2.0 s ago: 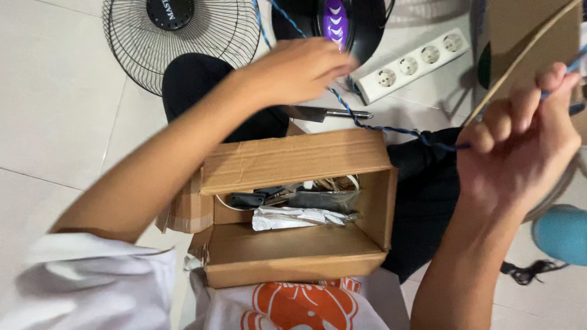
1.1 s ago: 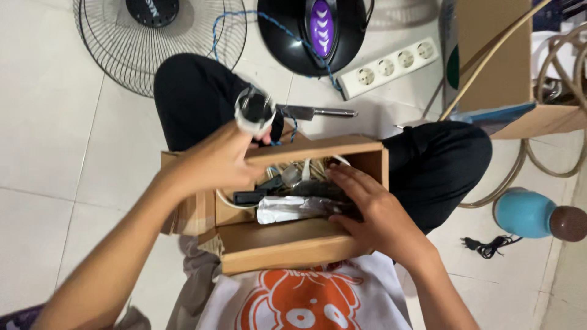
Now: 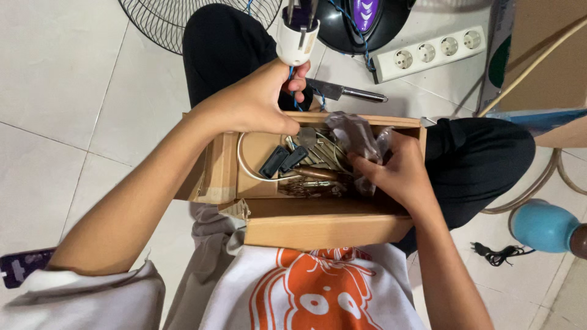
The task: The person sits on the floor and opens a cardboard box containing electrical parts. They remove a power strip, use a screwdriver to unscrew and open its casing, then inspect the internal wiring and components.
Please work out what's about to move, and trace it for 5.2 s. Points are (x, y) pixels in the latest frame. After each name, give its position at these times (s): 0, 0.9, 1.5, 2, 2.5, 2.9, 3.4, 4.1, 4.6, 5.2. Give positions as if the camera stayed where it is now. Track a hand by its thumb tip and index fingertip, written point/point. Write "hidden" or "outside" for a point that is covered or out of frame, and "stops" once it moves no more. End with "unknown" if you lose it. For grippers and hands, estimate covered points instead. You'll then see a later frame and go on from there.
small cardboard box: (316, 182) (325, 170) stops
white plug with blue twisted cord: (297, 39) (282, 35) (328, 33) (318, 54) (356, 68) (394, 83) stops
silver foil packet and plastic bag: (360, 147) (501, 182) (507, 190) (505, 191) (495, 189) (506, 189) (502, 217) (287, 184) (308, 178) (273, 153)
white cable: (330, 154) (377, 177) (385, 173) (384, 175) (382, 170) (414, 183) (405, 194) (348, 151) (337, 169) (342, 147)
left hand: (296, 132)/(307, 84) (324, 94)/(315, 77) (316, 76)/(311, 39) (302, 85)/(303, 46) (348, 114)/(340, 107) (301, 188)/(304, 187) (299, 195)/(312, 186) (343, 126)/(357, 132) (301, 191)/(345, 139) (285, 184)/(305, 164)
right hand: (351, 156)/(367, 154) (473, 195)/(468, 183) (493, 186)/(494, 175) (476, 192)/(482, 189) (493, 178)/(491, 175) (508, 180)/(525, 167) (514, 214)/(542, 177) (302, 199)/(290, 159) (318, 192)/(319, 154) (338, 197)/(326, 185)

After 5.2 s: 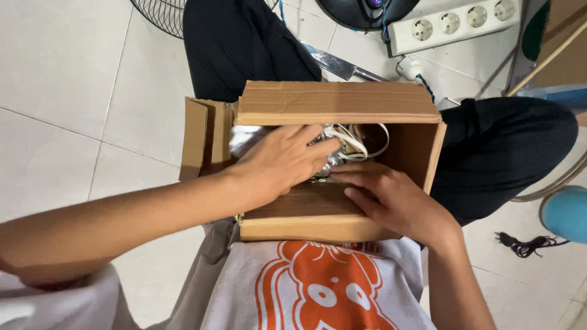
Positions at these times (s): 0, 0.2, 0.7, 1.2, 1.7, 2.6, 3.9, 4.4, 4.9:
silver foil packet and plastic bag: (280, 148) (281, 149) (294, 150) (311, 176) (302, 184) stops
bundle of copper wire coils: hidden hidden hidden hidden (377, 174) (348, 148) (353, 144) (351, 146) (349, 142)
left hand: (294, 181)/(314, 159) (290, 175)/(312, 143) (301, 171)/(308, 145) (321, 210)/(327, 166) (368, 130)/(403, 144) (339, 121)/(371, 126) (369, 108)/(390, 120) (369, 116)/(388, 126) (368, 112)/(382, 129)
right hand: (349, 195)/(336, 181) (346, 189)/(332, 179) (341, 182)/(328, 178) (344, 197)/(344, 191) (423, 210)/(422, 200) (365, 180)/(366, 172) (358, 166)/(354, 145) (360, 174)/(366, 149) (371, 166)/(376, 145)

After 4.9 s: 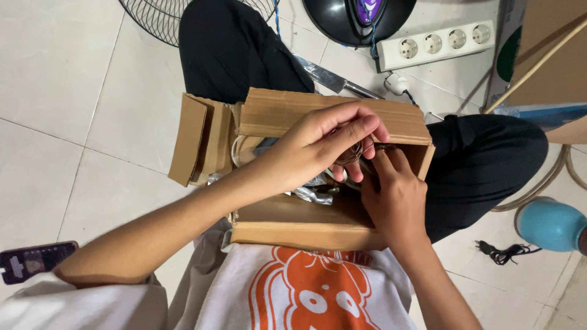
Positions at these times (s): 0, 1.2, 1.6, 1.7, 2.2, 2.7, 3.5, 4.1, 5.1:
white cable: hidden (326, 183) (341, 183) (377, 180) stops
bundle of copper wire coils: (349, 150) hidden hidden (322, 179) (391, 184) (398, 240) (407, 210) (399, 199) (376, 190)
left hand: (369, 122)/(381, 139) (317, 187)/(313, 193) (335, 181)/(359, 179) (345, 159)/(377, 156) (406, 142)/(428, 104) (423, 264)/(469, 225) (394, 189)/(421, 144) (354, 150)/(429, 176) (348, 166)/(401, 157)
right hand: (366, 174)/(372, 154) (337, 169)/(344, 156) (349, 161)/(358, 142) (352, 168)/(360, 146) (413, 194)/(392, 156) (417, 192)/(388, 159) (444, 196)/(459, 162) (473, 201)/(443, 153) (381, 225)/(361, 168)

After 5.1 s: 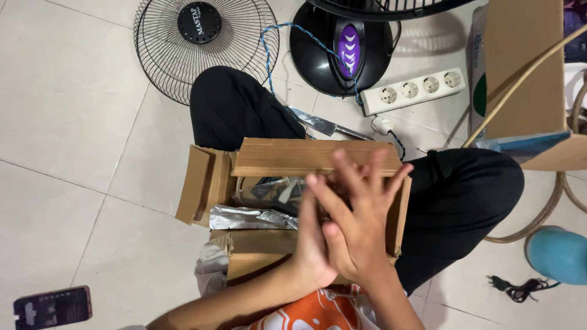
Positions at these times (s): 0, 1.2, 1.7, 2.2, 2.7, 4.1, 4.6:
bundle of copper wire coils: (335, 197) (305, 162) (339, 164) (336, 165) (337, 170) (338, 155) (332, 158)
copper tube filter drier: hidden (357, 226) (316, 185) (312, 191) (312, 195) (315, 182) (319, 197)
left hand: (313, 181)/(358, 170) (287, 130)/(314, 108) (308, 141)/(332, 110) (298, 140)/(321, 113) (296, 140)/(322, 115) (293, 126)/(322, 106) (295, 122)/(315, 113)
right hand: (334, 220)/(319, 179) (386, 237)/(387, 230) (352, 221)/(354, 211) (428, 202)/(411, 185) (420, 205)/(398, 195) (402, 241)/(370, 254) (387, 237)/(362, 252)

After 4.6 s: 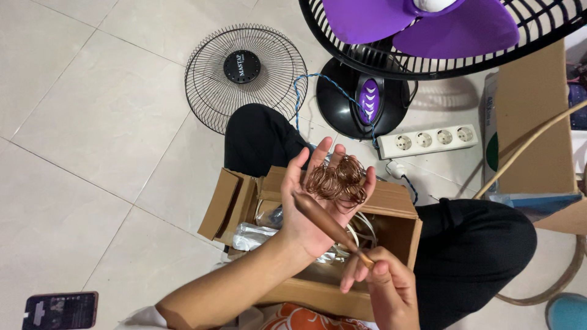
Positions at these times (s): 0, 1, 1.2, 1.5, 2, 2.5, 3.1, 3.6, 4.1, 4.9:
bundle of copper wire coils: (337, 181) (376, 249) (387, 250) (385, 243) (397, 232) (377, 256) (361, 255) (368, 255) (381, 265) (391, 275)
copper tube filter drier: (323, 220) (405, 181) (394, 183) (391, 181) (384, 182) (376, 184) (342, 122) (332, 133) (325, 138) (351, 188)
left hand: (308, 148)/(325, 142) (385, 228)/(396, 240) (431, 266)/(427, 236) (387, 265)/(403, 214) (434, 312)/(453, 222) (358, 177)/(353, 167) (337, 156)/(351, 135) (328, 166)/(340, 145) (321, 152)/(333, 160) (352, 205)/(358, 212)
right hand: (383, 264)/(359, 278) (419, 217)/(404, 217) (419, 217)/(398, 200) (418, 216)/(405, 202) (411, 219)/(394, 197) (398, 211)/(391, 229) (388, 235)/(363, 221) (395, 243)/(371, 226) (408, 254)/(386, 236) (402, 259)/(395, 259)

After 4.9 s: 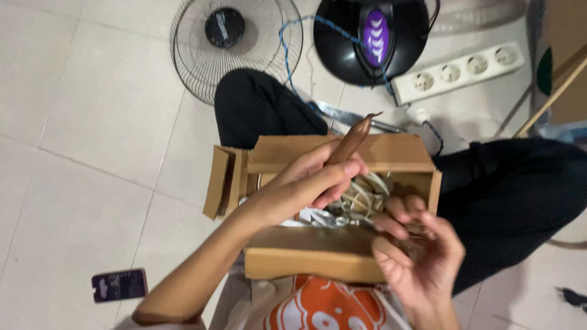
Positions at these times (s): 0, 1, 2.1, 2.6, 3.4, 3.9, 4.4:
small cardboard box: (332, 207) (332, 207) (332, 207) (306, 199) (340, 199) (328, 198) (332, 212)
bundle of copper wire coils: (413, 240) (394, 218) (372, 213) stops
copper tube filter drier: (350, 143) (367, 174) (360, 235) stops
small black-handled screwdriver: hidden hidden (467, 121) (467, 121) (467, 121) (528, 128) hidden
left hand: (350, 167)/(364, 170) (354, 183)/(368, 197) (384, 194)/(395, 158) (336, 216)/(368, 183) (340, 144)/(356, 128) (303, 177)/(317, 152) (320, 180)/(364, 153)
right hand: (429, 216)/(421, 217) (435, 207)/(402, 186) (451, 248)/(454, 231) (467, 252)/(461, 254) (458, 245)/(458, 240) (532, 143)/(529, 129) outside

